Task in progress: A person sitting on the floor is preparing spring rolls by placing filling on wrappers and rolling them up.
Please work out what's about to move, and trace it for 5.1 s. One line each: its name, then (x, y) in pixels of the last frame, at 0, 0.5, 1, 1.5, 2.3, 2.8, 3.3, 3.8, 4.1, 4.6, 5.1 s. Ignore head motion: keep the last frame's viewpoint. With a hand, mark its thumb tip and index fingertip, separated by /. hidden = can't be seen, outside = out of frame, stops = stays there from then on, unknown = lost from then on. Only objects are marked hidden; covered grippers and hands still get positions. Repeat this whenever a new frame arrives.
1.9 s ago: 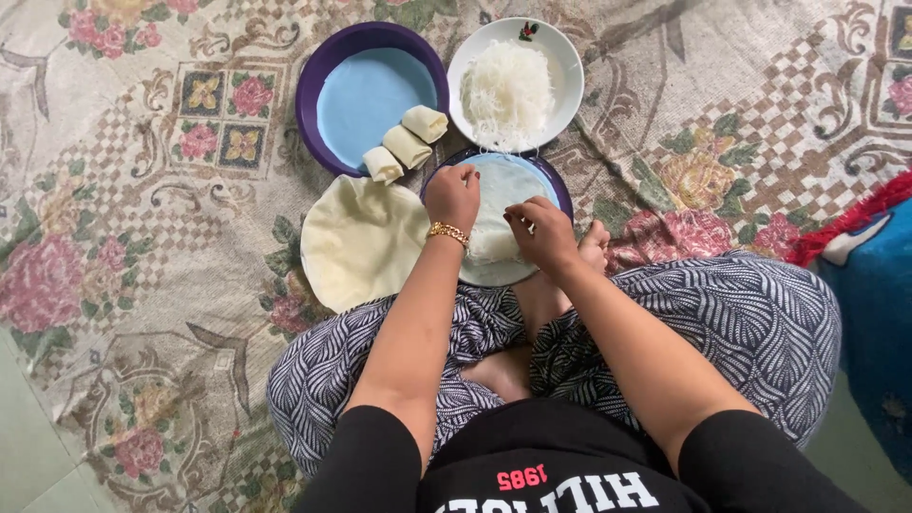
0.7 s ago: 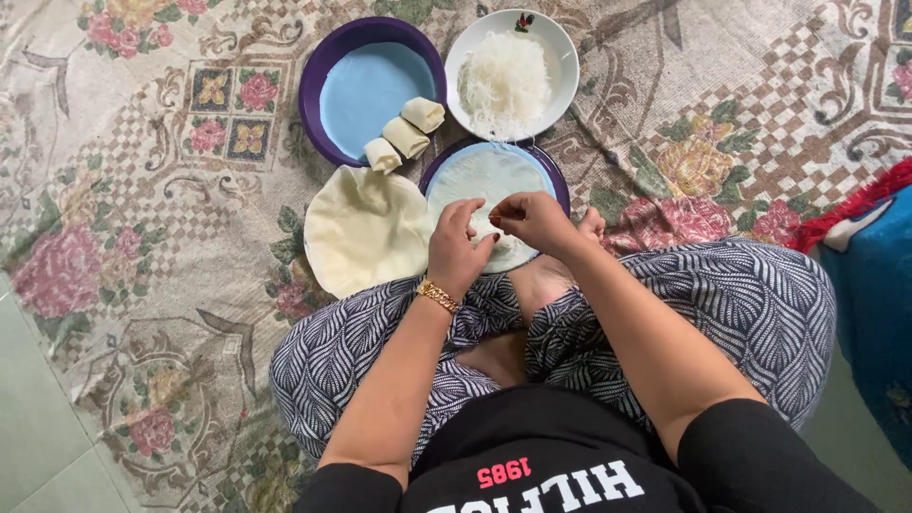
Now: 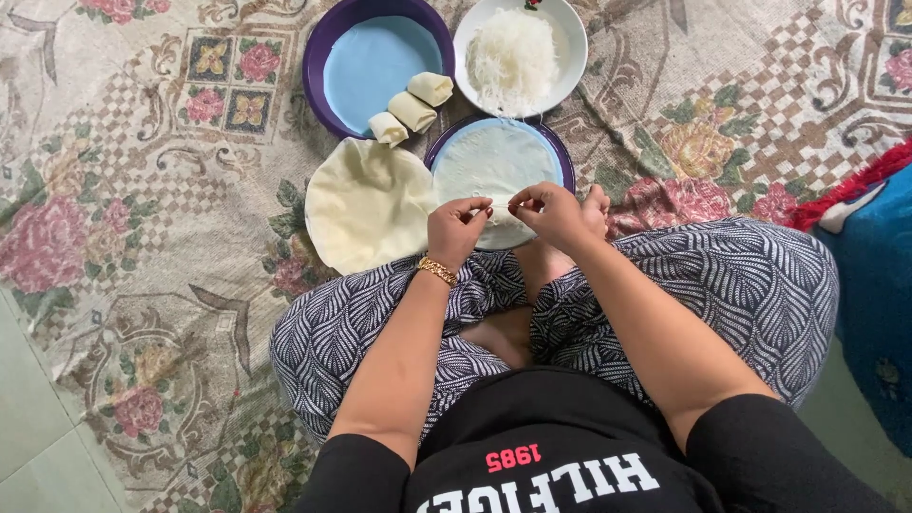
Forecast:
left hand: (487, 214)/(490, 202) (488, 214)/(491, 208) (471, 213)/(476, 197) (486, 228)/(486, 202) (486, 236)/(475, 191) (479, 225)/(477, 199) (449, 216)/(454, 214) (447, 213)/(442, 216) (448, 218)/(442, 214) (453, 219)/(447, 208) (455, 228)/(465, 216)
right hand: (515, 214)/(513, 208) (520, 213)/(515, 209) (528, 208)/(521, 196) (525, 215)/(507, 194) (520, 227)/(515, 197) (525, 215)/(514, 199) (536, 201)/(518, 191) (525, 205)/(511, 194) (524, 208)/(512, 197) (525, 212)/(511, 200) (530, 207)/(514, 199)

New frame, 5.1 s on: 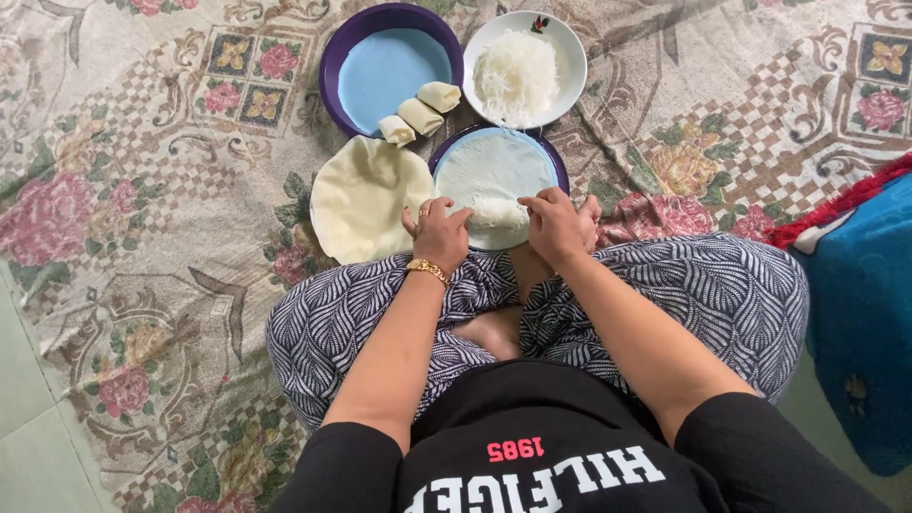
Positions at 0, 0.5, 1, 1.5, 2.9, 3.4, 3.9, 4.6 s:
left hand: (460, 226)/(470, 215) (482, 217)/(479, 196) (491, 225)/(492, 217) (487, 219)/(494, 214) (481, 240)/(480, 192) (490, 233)/(495, 206) (498, 230)/(501, 208) (493, 237)/(499, 208)
right hand: (534, 211)/(519, 202) (511, 217)/(510, 199) (509, 229)/(506, 215) (514, 215)/(506, 208) (536, 214)/(530, 202) (511, 231)/(511, 210) stops

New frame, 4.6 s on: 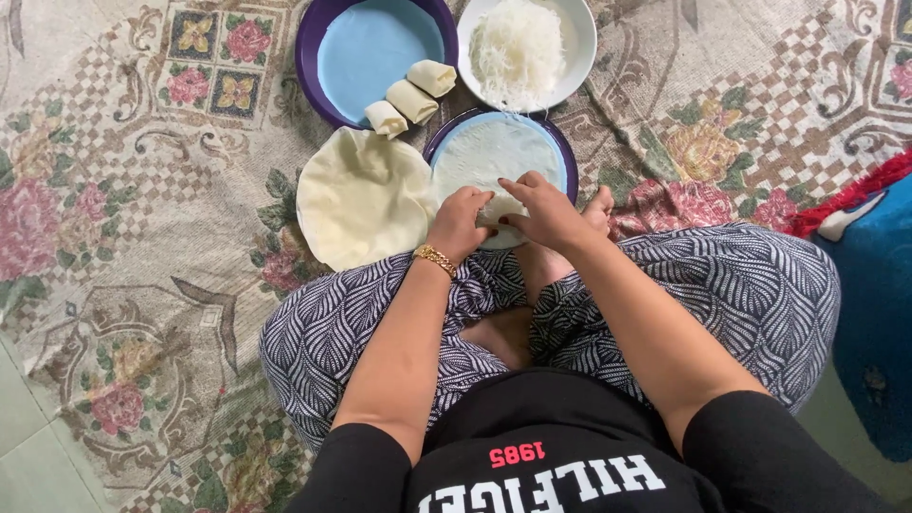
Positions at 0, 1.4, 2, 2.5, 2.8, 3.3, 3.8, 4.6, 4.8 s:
left hand: (489, 228)/(494, 197) (491, 222)/(496, 192) (484, 231)/(495, 193) (481, 231)/(479, 193) (483, 235)/(481, 194) (464, 226)/(469, 202) (464, 223)/(473, 188) (458, 220)/(470, 192) (477, 216)/(478, 206)
right hand: (507, 218)/(502, 182) (510, 227)/(504, 204) (535, 213)/(516, 197) (510, 218)/(506, 196) (518, 215)/(508, 190) (535, 196)/(514, 176) (523, 205)/(502, 188) (532, 202)/(516, 184) (503, 213)/(495, 204)

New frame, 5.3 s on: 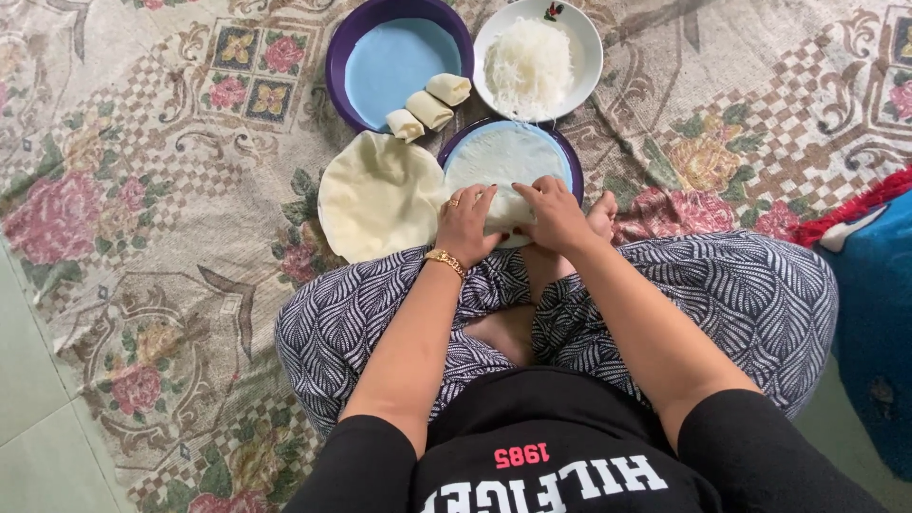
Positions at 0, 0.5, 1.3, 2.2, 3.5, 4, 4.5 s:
thin translucent spring roll wrapper: (504, 175) (502, 174) (507, 177) (506, 176) (514, 176) (522, 174) (525, 176)
left hand: (498, 232)/(496, 187) (500, 220)/(504, 200) (511, 228)/(505, 195) (484, 209)/(475, 193) (488, 207)/(482, 210) (509, 213)/(504, 212) (493, 213)/(504, 214)
right hand: (518, 225)/(517, 187) (521, 222)/(517, 201) (527, 216)/(527, 200) (522, 214)/(519, 191) (534, 197)/(531, 190) (526, 204)/(517, 196) (512, 218)/(510, 210)

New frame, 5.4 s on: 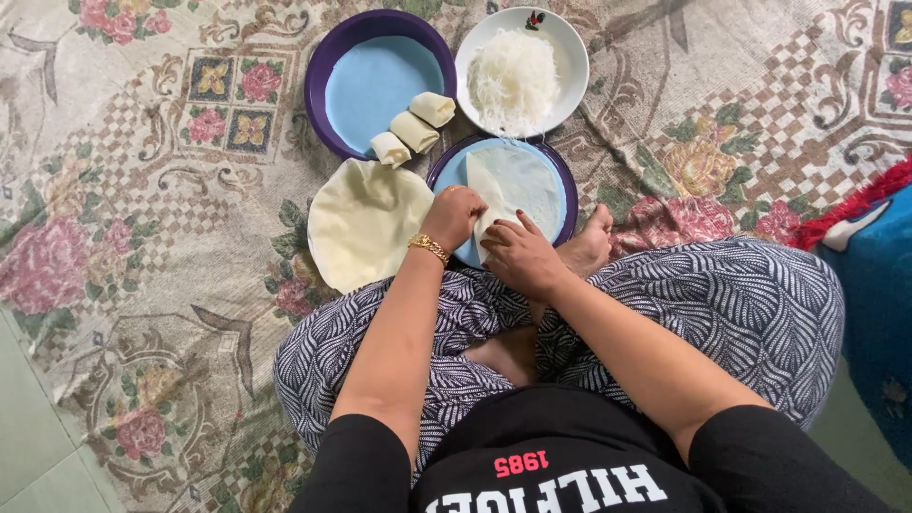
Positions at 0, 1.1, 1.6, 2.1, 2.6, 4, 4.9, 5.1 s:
left hand: (480, 209)/(483, 214) (474, 202)/(475, 206) (477, 182)/(476, 181) (478, 185)/(475, 193) (474, 167)/(470, 171) (475, 180)/(468, 188) (475, 186)/(469, 194) (474, 169)/(469, 176)
right hand: (485, 263)/(482, 244) (472, 247)/(476, 218) (479, 259)/(476, 236) (472, 246)/(476, 218) (470, 252)/(474, 224) (470, 262)/(474, 234) (468, 265)/(473, 236) (470, 272)/(472, 241)

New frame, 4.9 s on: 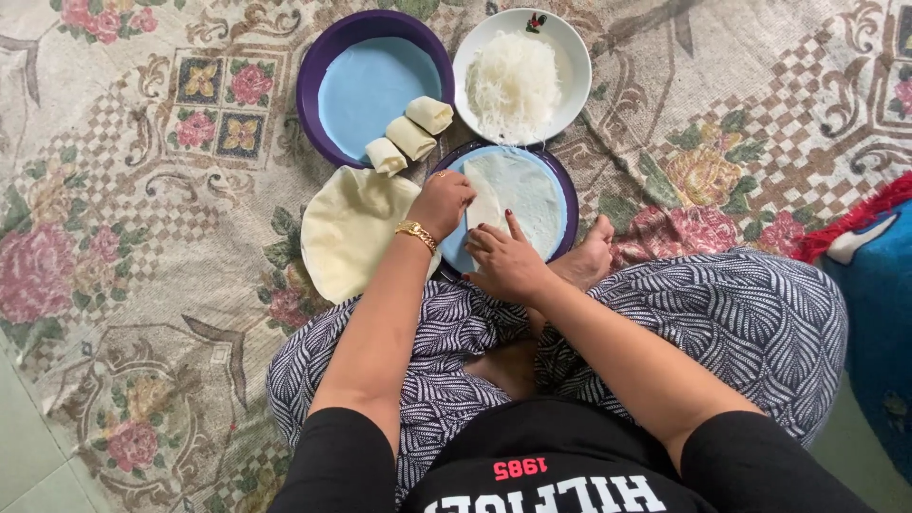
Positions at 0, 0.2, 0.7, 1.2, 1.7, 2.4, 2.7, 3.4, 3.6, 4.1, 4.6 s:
left hand: (470, 197)/(465, 205) (469, 180)/(465, 187) (468, 210)/(466, 215) (477, 197)/(473, 199) (480, 207)/(474, 215) (476, 202)/(474, 204) (476, 199)/(475, 204) (479, 208)/(474, 214) (476, 199)/(473, 203) (490, 223)/(489, 216) (481, 239)/(478, 230)
right hand: (464, 276)/(469, 247) (466, 283)/(468, 252) (462, 265)/(466, 232) (475, 287)/(473, 261) (474, 263)/(473, 236) (475, 268)/(472, 236) (476, 279)/(473, 249) (468, 266)/(471, 238) (469, 279)/(469, 252) (540, 232)/(543, 219) (549, 223)/(555, 220)

